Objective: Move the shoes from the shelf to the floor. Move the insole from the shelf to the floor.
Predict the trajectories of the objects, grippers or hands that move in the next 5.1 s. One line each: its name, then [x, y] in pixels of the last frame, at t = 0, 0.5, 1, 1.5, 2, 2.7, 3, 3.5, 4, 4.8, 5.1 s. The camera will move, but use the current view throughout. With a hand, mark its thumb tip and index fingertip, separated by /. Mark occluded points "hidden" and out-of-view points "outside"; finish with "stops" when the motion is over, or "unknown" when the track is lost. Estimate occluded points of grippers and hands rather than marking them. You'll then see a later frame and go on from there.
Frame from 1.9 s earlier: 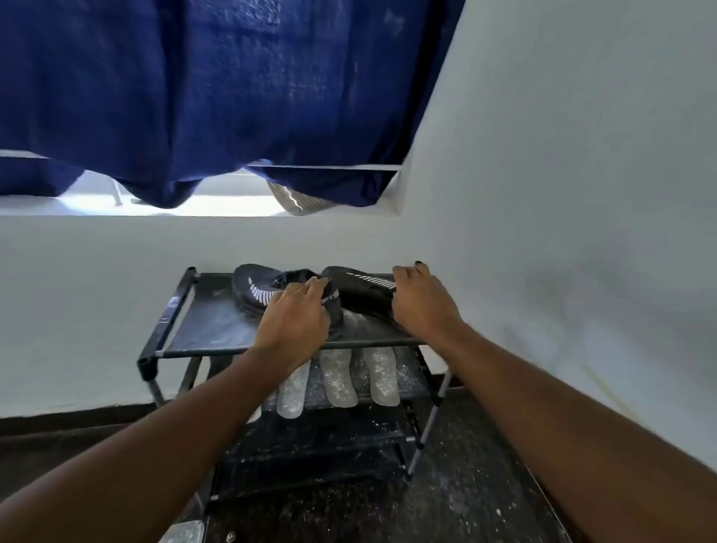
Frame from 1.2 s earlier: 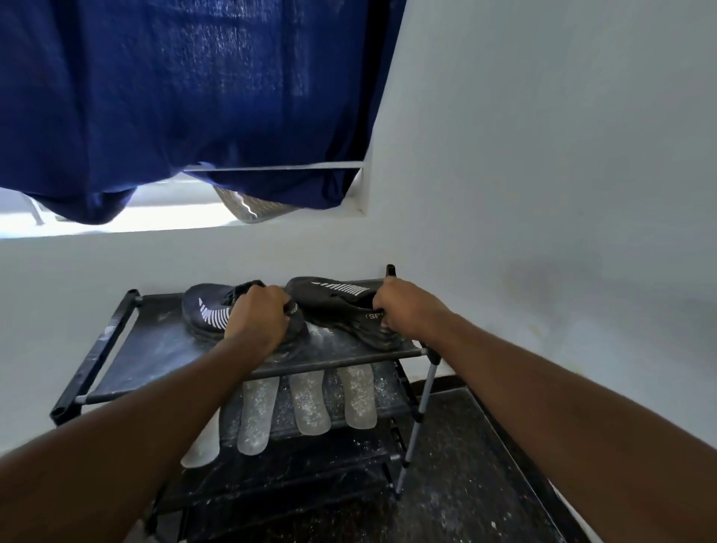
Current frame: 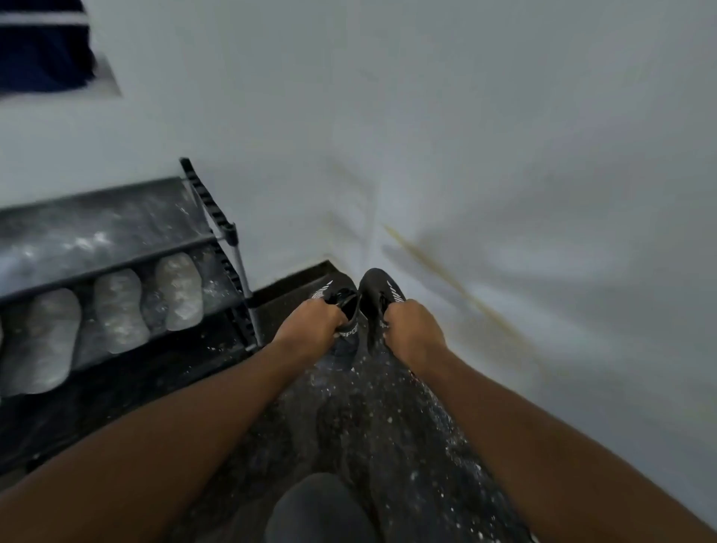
black sneaker with white stripes: [338, 315] [325, 380] [318, 387] [296, 402] stops
black sneaker with white stripes: [381, 307] [360, 368] [351, 381] [341, 383] stops
powdery grey insole: outside outside outside outside outside outside outside outside outside outside [67, 541]
powdery grey insole: [47, 339] [47, 339] [47, 339] [47, 339] [47, 339] [47, 339] [47, 339] outside outside [73, 517] [118, 504]
left hand: [322, 334]/[335, 337] [310, 429]/[323, 421] [316, 430]/[328, 407] [246, 383]/[259, 376] [43, 415]/[59, 396] outside outside outside outside outside outside
right hand: [395, 329]/[392, 329] [358, 385]/[359, 384] [338, 415]/[341, 415] [287, 364]/[292, 361] [134, 369]/[139, 376] [56, 405]/[61, 416] [58, 391]/[55, 404] [57, 375]/[72, 376] [59, 409]/[63, 409] [157, 529]/[159, 526] [180, 523]/[180, 521]

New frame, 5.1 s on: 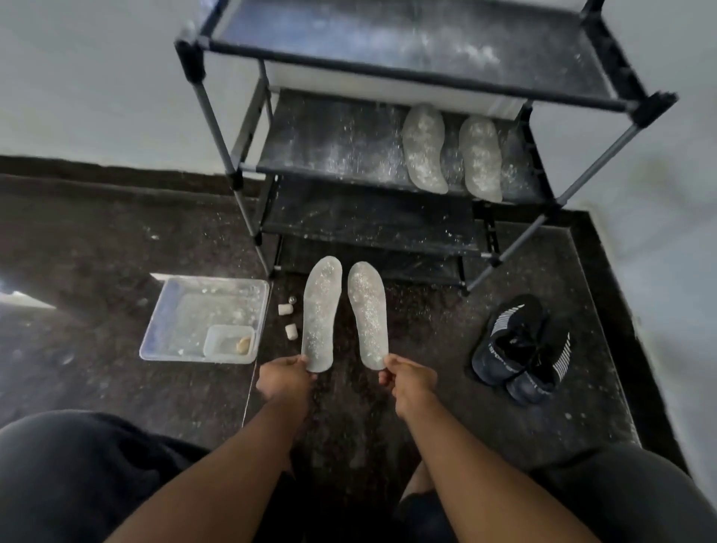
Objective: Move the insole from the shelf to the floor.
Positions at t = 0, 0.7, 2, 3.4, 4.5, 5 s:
powdery grey insole: [423, 149] [423, 149] [423, 149] [433, 167] hidden hidden
powdery grey insole: [482, 158] [482, 158] [482, 158] [487, 177] [466, 304] [443, 324]
left hand: [302, 359]/[302, 358] [307, 368]/[306, 371] [410, 188]/[405, 199] [422, 187]/[415, 184] unknown
right hand: [385, 361]/[384, 358] [368, 366]/[367, 367] [500, 193]/[492, 210] [496, 207]/[506, 207] [478, 336]/[480, 331] [451, 348]/[452, 348]

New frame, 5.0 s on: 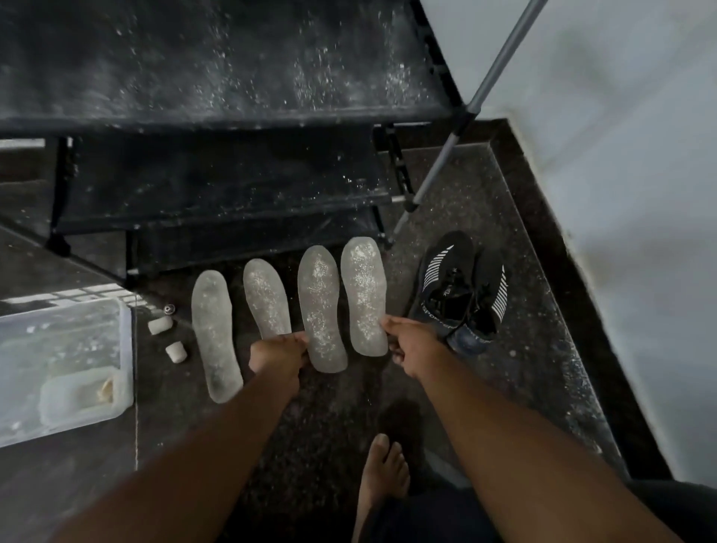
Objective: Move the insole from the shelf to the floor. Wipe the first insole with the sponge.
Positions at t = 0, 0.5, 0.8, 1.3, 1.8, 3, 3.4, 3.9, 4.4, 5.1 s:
powdery grey insole: [216, 335] [216, 335] [216, 335] [216, 335] [216, 335] [216, 335] [216, 335] [216, 335] [217, 333] [228, 327]
small beige sponge: [105, 391] [105, 391] [105, 391] [105, 391] [105, 391] hidden hidden [233, 330] [231, 320] [236, 307]
right hand: [378, 323]/[379, 321] [374, 326]/[374, 326] [380, 327]/[383, 330] [305, 299]/[294, 293] [190, 322]/[178, 321] [72, 398]/[82, 405] [92, 397]/[86, 404] [223, 331]/[224, 332] [223, 320]/[227, 325] [225, 310]/[232, 307]

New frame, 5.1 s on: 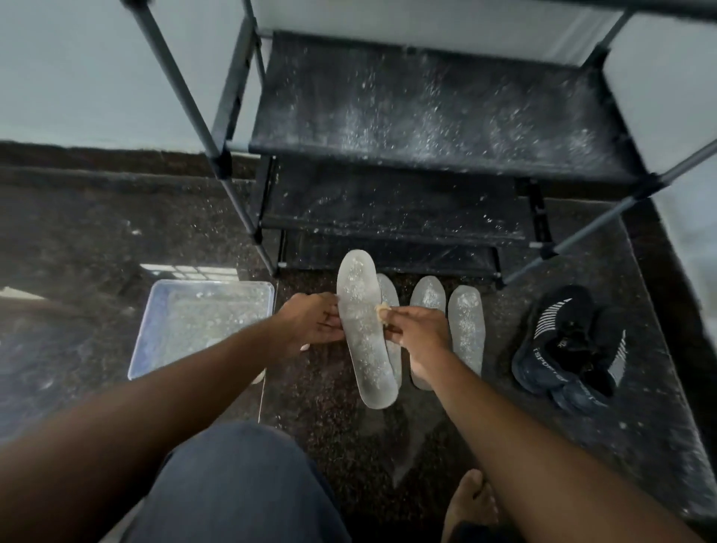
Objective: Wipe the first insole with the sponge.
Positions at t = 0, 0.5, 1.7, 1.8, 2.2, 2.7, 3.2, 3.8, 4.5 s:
powdery grey insole: [365, 328] [432, 304] [410, 395] [418, 385] [421, 382] [418, 387] [414, 381] [400, 375] [410, 379]
small beige sponge: [382, 312] [496, 302] outside [502, 536] [516, 536] outside outside outside outside
left hand: [336, 302]/[343, 315] [402, 280]/[411, 288] [346, 375]/[439, 379] [349, 364]/[442, 367] [352, 355]/[446, 362] [352, 357]/[460, 379] [350, 355]/[463, 378] [336, 346]/[445, 369] [349, 352]/[464, 380]
right hand: [379, 314]/[383, 312] [476, 299]/[479, 296] [482, 516]/[474, 477] [489, 492]/[477, 456] [510, 483]/[500, 447] [493, 541]/[474, 495] [468, 537]/[452, 485] outside outside/[422, 535]

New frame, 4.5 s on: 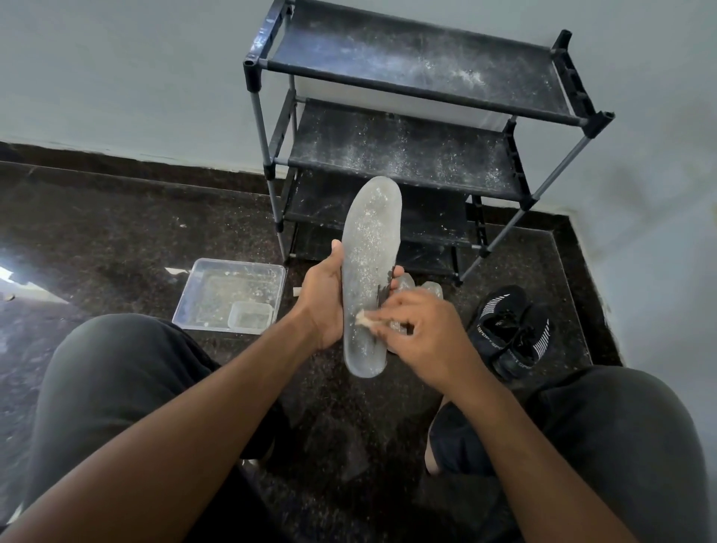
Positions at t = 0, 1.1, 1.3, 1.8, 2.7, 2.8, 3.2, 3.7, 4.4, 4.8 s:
powdery grey insole: [370, 277] [364, 268] [359, 266] [362, 265] [370, 280] [373, 280] [379, 284] [379, 286] [381, 284] [379, 280]
small beige sponge: [363, 319] [367, 316] [366, 359] [358, 327] [355, 349] [366, 310] [393, 282] [374, 312] [366, 303] [376, 303]
left hand: [339, 241]/[392, 263] [333, 236]/[387, 254] [327, 236]/[379, 248] [331, 234]/[385, 250] [341, 241]/[393, 264] [347, 240]/[397, 263] [351, 242]/[399, 266] [353, 245]/[396, 267] stops
right hand: [367, 324]/[364, 309] [371, 325]/[368, 313] [369, 365]/[366, 357] [361, 337]/[358, 325] [355, 349]/[356, 345] [367, 318]/[365, 305] [395, 290]/[394, 275] [378, 310]/[373, 305] [372, 306]/[365, 294] [382, 303]/[378, 299]

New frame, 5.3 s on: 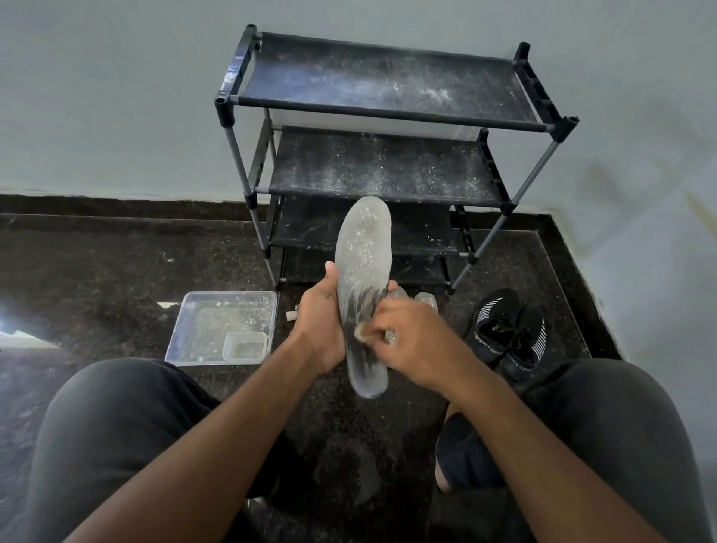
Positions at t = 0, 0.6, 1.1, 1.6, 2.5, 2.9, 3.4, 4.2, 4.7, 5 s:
powdery grey insole: [364, 297] [347, 284] [346, 289] [354, 292] [343, 289] [348, 291] [370, 317] [378, 325] stops
small beige sponge: [362, 333] [365, 339] [351, 375] [360, 311] [351, 370] [371, 338] [380, 301] [370, 293] [365, 310] [374, 301]
left hand: [330, 262]/[380, 280] [314, 257]/[370, 268] [314, 260]/[370, 272] [320, 261]/[375, 277] [310, 261]/[366, 272] [312, 262]/[364, 273] [346, 289]/[387, 297] [359, 292]/[397, 300] [363, 294]/[400, 308] [358, 291]/[393, 303]
right hand: [361, 339]/[360, 335] [366, 347]/[365, 342] [353, 380]/[350, 374] [362, 319]/[358, 306] [352, 371]/[351, 369] [374, 341]/[375, 340] [377, 303]/[373, 303] [378, 302]/[372, 290] [367, 315]/[361, 312] [374, 308]/[368, 300]

